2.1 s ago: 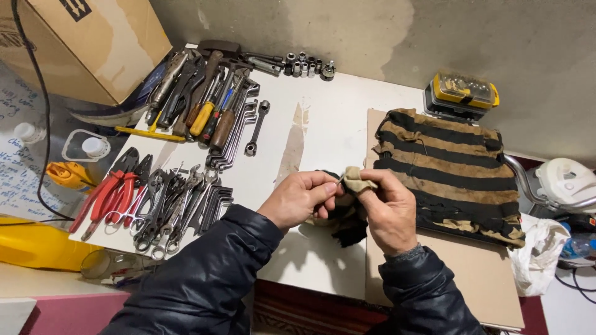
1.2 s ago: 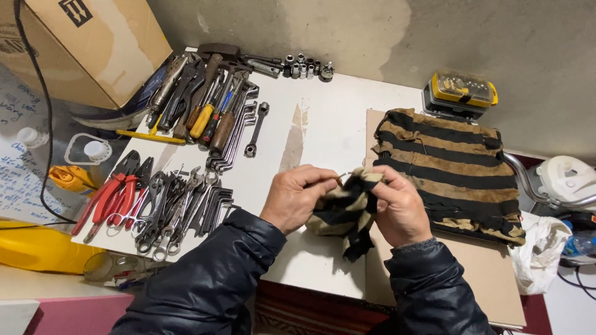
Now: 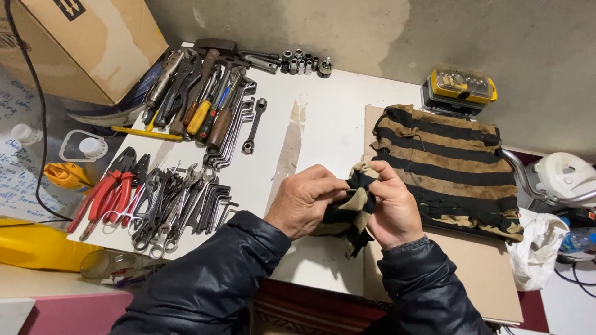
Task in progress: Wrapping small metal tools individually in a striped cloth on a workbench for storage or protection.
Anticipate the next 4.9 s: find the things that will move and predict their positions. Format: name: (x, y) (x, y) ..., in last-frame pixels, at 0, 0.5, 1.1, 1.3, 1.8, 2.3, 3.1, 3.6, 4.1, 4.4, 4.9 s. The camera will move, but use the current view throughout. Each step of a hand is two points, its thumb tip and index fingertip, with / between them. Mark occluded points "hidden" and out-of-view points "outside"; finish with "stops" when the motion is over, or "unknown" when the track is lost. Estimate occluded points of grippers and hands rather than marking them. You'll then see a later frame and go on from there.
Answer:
small metal hex key: (351, 190) (349, 196) (341, 185) (344, 190) (343, 188) (347, 182) (350, 183) (356, 184) (357, 184) (354, 190) (349, 178)
left hand: (339, 190)/(351, 185) (341, 196)/(342, 196) (335, 186)/(338, 184) (339, 191)/(343, 191) (338, 189)/(341, 189) (339, 184)/(342, 181) (345, 188)/(347, 185) (349, 189)/(353, 189) (351, 189)/(354, 189) (350, 193)/(354, 193) (344, 182)/(350, 186)
right hand: (365, 176)/(364, 168) (361, 183)/(360, 179) (350, 182)/(355, 175) (353, 180)/(358, 174) (348, 182)/(355, 172) (373, 171)/(373, 157) (366, 174)/(366, 170) (377, 170)/(376, 165) (377, 168)/(376, 163) (368, 171)/(368, 168) (366, 170)/(360, 166)

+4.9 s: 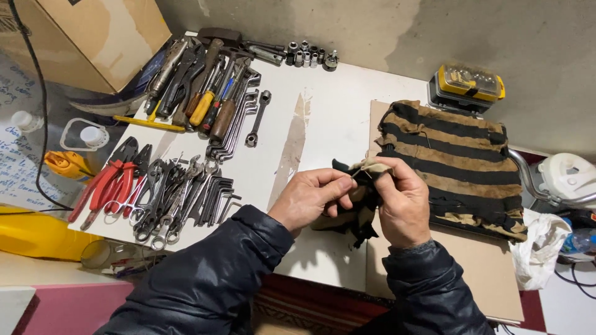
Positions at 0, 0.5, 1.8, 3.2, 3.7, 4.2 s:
black and tan striped rag: (359, 203) (355, 207) (353, 206) (358, 210) (356, 215) (356, 216)
left hand: (350, 178)/(356, 182) (347, 180)/(353, 182) (346, 180)/(350, 176) (354, 188)/(356, 190) (350, 188)/(356, 195) (361, 200)/(359, 200)
right hand: (374, 167)/(367, 162) (364, 175)/(365, 167) (372, 167)/(367, 164) (364, 177)/(359, 173) (358, 182)/(355, 177) (366, 178)/(364, 172)

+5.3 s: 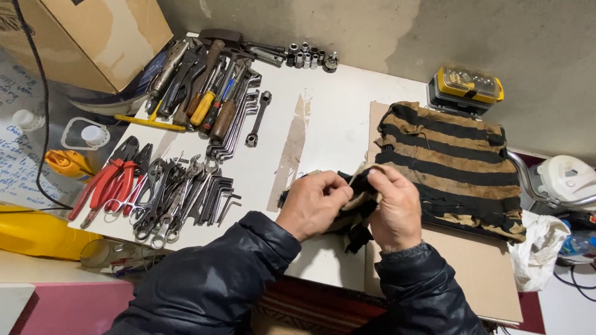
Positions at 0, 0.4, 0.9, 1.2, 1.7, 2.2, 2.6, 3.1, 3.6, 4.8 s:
left hand: (348, 191)/(346, 195) (347, 194)/(350, 195) (350, 186)/(352, 181) (348, 183)/(348, 177) (353, 189)/(353, 180) (352, 187)/(353, 179) (345, 181)/(348, 179) (342, 177)/(344, 170) (350, 188)/(352, 179) (354, 187)/(354, 177)
right hand: (369, 173)/(369, 166) (363, 170)/(361, 160) (363, 176)/(359, 167) (379, 164)/(377, 154) (368, 174)/(367, 162) (366, 176)/(367, 160) (363, 177)/(362, 164) (382, 177)/(384, 160) (371, 174)/(374, 163) (383, 172)/(383, 162)

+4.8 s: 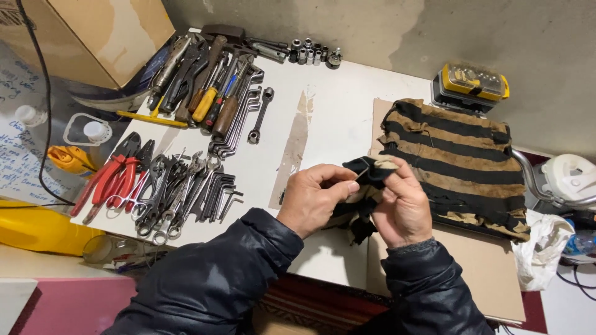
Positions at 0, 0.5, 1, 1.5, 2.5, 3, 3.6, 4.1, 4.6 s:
black and tan striped rag: (359, 201) (351, 205) (347, 209) (342, 212) (344, 210) (341, 211) (341, 210) (334, 211) (335, 214)
small metal hex key: (360, 174) (354, 169) (348, 170) (343, 170) (344, 178) (338, 176) (340, 179) (332, 184) hidden
left hand: (356, 185)/(356, 175) (349, 170)/(345, 161) (350, 169)/(351, 168) (335, 160)/(337, 167) (341, 175)/(341, 184) (330, 169)/(327, 179) (335, 170)/(339, 174) (328, 177)/(328, 176) (338, 184)/(340, 172)
right hand: (386, 170)/(385, 160) (362, 174)/(360, 170) (350, 187)/(345, 182) (347, 190)/(342, 188) (356, 193)/(344, 194) (349, 192)/(340, 192) (350, 193)/(340, 197) (345, 194)/(334, 192) (340, 197)/(331, 200)

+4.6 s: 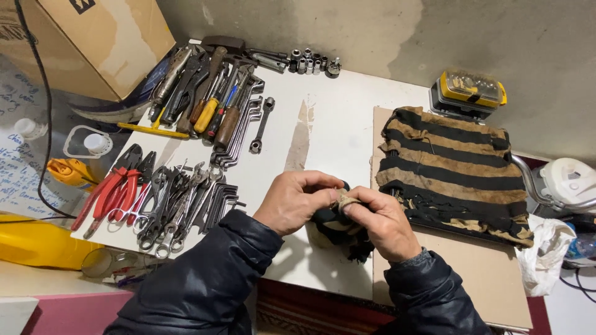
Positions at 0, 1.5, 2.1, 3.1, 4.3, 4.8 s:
black and tan striped rag: (340, 223) (345, 219) (354, 220) (351, 222) (358, 221) (364, 209)
small metal hex key: hidden (341, 193) (353, 202) (346, 201) (352, 201) (356, 187)
left hand: (342, 193)/(345, 181) (331, 188)/(335, 180) (343, 203)/(350, 202) (338, 204)/(345, 202) (351, 204)/(354, 204) (347, 192)/(351, 195)
right hand: (345, 206)/(335, 209) (358, 199)/(349, 200) (367, 186)/(361, 194) (354, 202)/(348, 198) (360, 194)/(362, 177) (393, 178)/(394, 167)

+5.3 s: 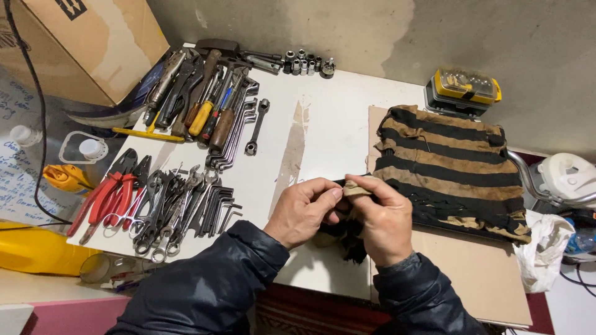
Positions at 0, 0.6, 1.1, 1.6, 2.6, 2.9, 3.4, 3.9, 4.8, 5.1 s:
black and tan striped rag: (349, 221) (342, 219) (351, 219) (342, 224) (354, 216) (357, 210) (349, 219) (341, 225) stops
small metal hex key: (343, 189) (335, 194) (351, 188) (355, 182) (352, 188) (339, 203) (348, 188) (337, 188) stops
left hand: (340, 189)/(345, 195) (332, 186)/(340, 192) (340, 195)/(345, 200) (337, 190)/(342, 195) (340, 197)/(346, 203) (339, 196)/(343, 201) (333, 184)/(341, 186) (332, 187)/(338, 192) (330, 183)/(335, 187) (349, 192)/(348, 180)
right hand: (345, 195)/(347, 177) (357, 183)/(351, 168) (377, 176)/(376, 172) (348, 187)/(344, 187) (377, 172)/(371, 178) (389, 171)/(382, 175) (364, 176)/(358, 181) (336, 192)/(333, 183) (358, 186)/(353, 184) (356, 187)/(347, 192)

